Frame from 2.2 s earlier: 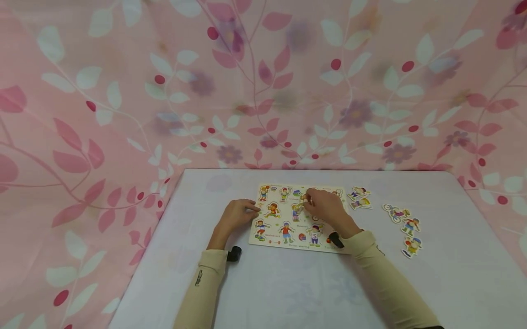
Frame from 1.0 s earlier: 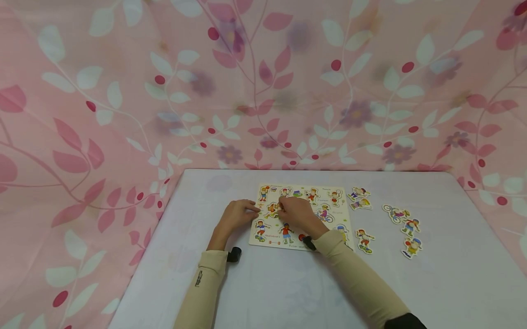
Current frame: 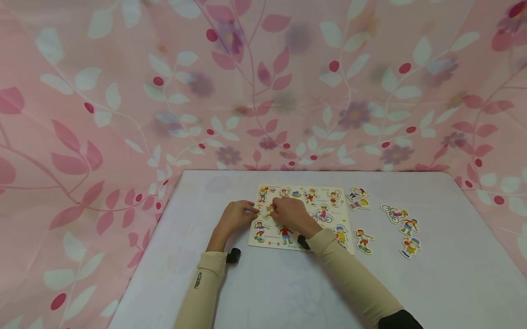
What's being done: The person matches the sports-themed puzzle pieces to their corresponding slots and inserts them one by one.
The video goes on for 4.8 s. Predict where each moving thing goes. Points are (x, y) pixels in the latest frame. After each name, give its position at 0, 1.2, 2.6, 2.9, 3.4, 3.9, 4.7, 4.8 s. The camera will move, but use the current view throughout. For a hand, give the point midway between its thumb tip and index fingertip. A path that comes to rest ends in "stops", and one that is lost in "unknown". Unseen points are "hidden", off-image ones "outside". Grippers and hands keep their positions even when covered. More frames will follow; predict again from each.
golfing child puzzle piece: (359, 204) (359, 204) (359, 204) (359, 203) (355, 203) (338, 205) (313, 206) (308, 207)
right hand: (273, 213) (321, 203) (360, 207) (361, 206) (356, 205) (336, 208) (311, 207) (306, 208)

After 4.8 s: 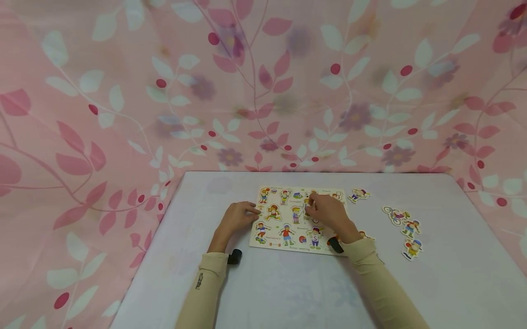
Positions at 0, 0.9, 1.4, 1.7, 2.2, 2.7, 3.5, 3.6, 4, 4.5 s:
golfing child puzzle piece: (310, 208) (297, 212) stops
right hand: (307, 209) (295, 216) (296, 215) (302, 208) (320, 209) (350, 211) (388, 214) (391, 214) (397, 218) (398, 219)

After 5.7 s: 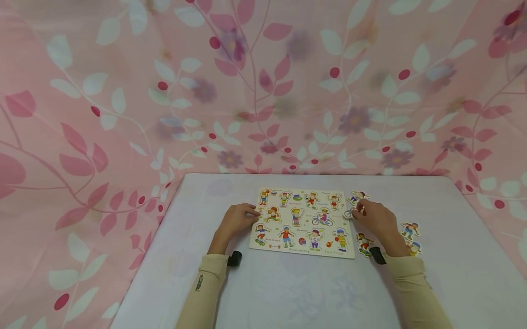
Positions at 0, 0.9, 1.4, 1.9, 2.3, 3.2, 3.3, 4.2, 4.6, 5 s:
cycling child puzzle piece: (354, 215) (322, 217) stops
right hand: (355, 215) (323, 218) (322, 220) (322, 218) (325, 218) (346, 220) (348, 222) (360, 241) (363, 244) (363, 245)

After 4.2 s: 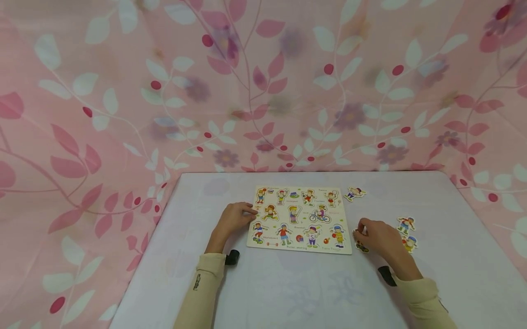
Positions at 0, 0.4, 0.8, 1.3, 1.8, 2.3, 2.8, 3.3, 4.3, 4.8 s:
skateboarding child puzzle piece: (361, 240) (361, 239) (361, 239) (352, 234) (325, 231) (294, 231) (271, 230) (259, 232) stops
right hand: (357, 237) (360, 240) (360, 241) (352, 235) (324, 231) (293, 230) (271, 229) (258, 230) (274, 223) (296, 222)

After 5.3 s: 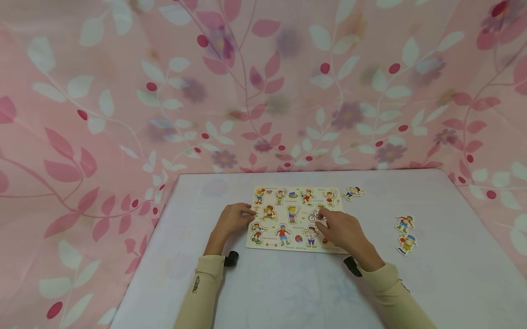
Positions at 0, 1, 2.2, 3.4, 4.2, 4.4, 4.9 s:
roller-skating child puzzle piece: (404, 223) hidden (404, 224) (351, 223) (312, 227) (305, 228) (287, 231)
right hand: (317, 225) (373, 220) (407, 226) (351, 223) (312, 228) (303, 229) (287, 231)

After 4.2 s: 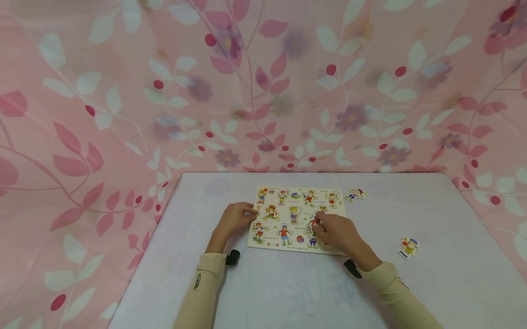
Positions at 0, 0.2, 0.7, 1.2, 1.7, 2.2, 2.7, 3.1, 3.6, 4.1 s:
roller-skating child puzzle piece: (314, 228) (307, 228) (288, 231) (284, 233) stops
right hand: (314, 228) (305, 229) (289, 232) (284, 235) (283, 237) (288, 232) (308, 227) (327, 220) (343, 204) (350, 192)

